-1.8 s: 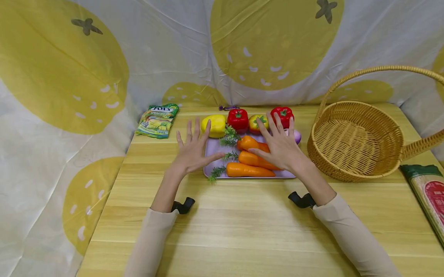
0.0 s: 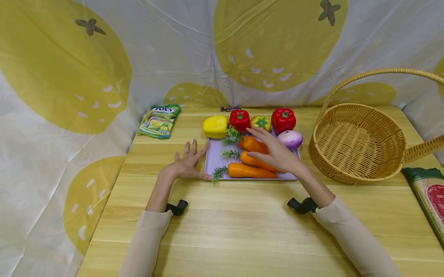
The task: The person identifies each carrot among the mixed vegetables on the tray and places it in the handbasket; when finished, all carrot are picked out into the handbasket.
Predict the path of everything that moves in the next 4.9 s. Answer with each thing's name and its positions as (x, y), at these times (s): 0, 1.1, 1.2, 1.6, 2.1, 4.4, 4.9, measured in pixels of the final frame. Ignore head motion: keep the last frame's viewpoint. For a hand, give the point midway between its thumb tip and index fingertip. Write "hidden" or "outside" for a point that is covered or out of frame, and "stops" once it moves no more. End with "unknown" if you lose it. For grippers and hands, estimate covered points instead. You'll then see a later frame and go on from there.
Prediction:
orange carrot with green leaves: (259, 147) (260, 146) (261, 145) (263, 144) (288, 134) (360, 133) (360, 133)
right hand: (243, 142) (244, 142) (245, 141) (250, 137) (274, 126) (341, 122) (340, 122)

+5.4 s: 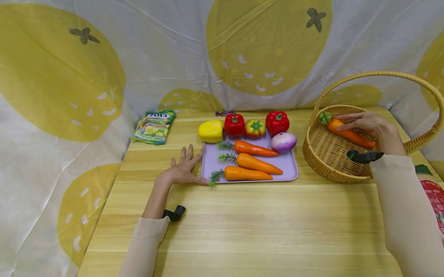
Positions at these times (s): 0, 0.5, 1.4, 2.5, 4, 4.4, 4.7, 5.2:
right hand: (332, 124) (333, 119) (324, 118) (231, 162) (224, 175) stops

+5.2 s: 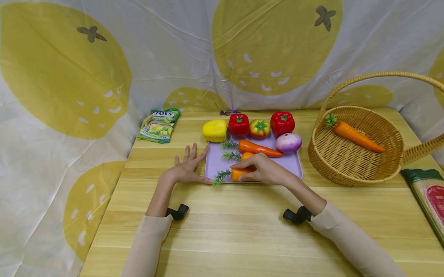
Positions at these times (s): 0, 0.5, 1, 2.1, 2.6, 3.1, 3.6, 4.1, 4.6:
orange carrot with green leaves: (253, 175) (267, 168) (307, 144) (355, 137) (353, 140) (350, 144) stops
right hand: (230, 175) (247, 164) (286, 136) (332, 125) (330, 128) stops

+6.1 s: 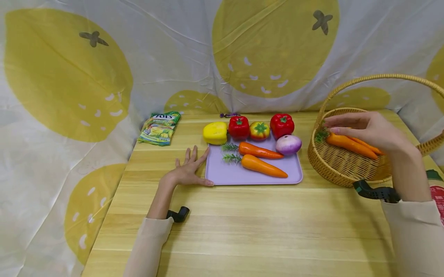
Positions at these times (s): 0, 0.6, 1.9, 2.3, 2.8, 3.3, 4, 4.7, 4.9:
orange carrot with green leaves: (263, 166) (263, 166) (260, 167) (260, 167) (267, 160) (303, 139) (348, 134) (359, 146) (357, 148)
right hand: (327, 128) (267, 146) (245, 163) (246, 163) (252, 155) (287, 131) (333, 124) (340, 136) (336, 138)

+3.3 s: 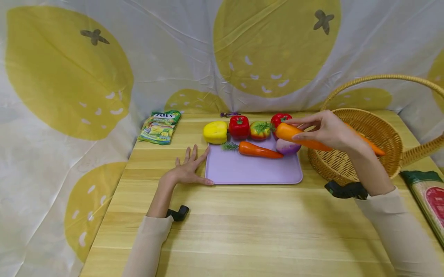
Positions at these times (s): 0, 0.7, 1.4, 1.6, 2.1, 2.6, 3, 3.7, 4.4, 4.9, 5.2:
orange carrot with green leaves: (303, 138) (348, 135) (359, 147) (358, 148) (352, 154) (346, 156) stops
right hand: (287, 131) (334, 124) (340, 136) (336, 139) (331, 144) (330, 148) (330, 147) (331, 145) (321, 127) (276, 139) (254, 145)

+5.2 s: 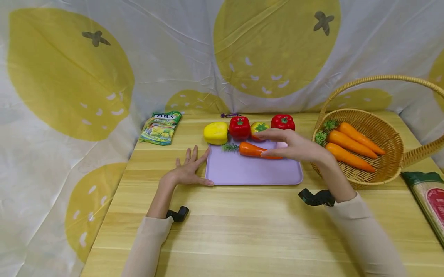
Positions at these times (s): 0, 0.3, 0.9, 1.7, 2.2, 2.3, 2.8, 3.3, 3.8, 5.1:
glossy red-orange carrot with green leaves: (259, 152) (259, 152) (258, 152) (258, 153) (258, 155) (258, 155) (259, 156) (273, 155) (310, 141) (347, 155)
right hand: (255, 146) (243, 149) (241, 148) (238, 150) (239, 151) (239, 151) (239, 151) (252, 148) (289, 131) (325, 144)

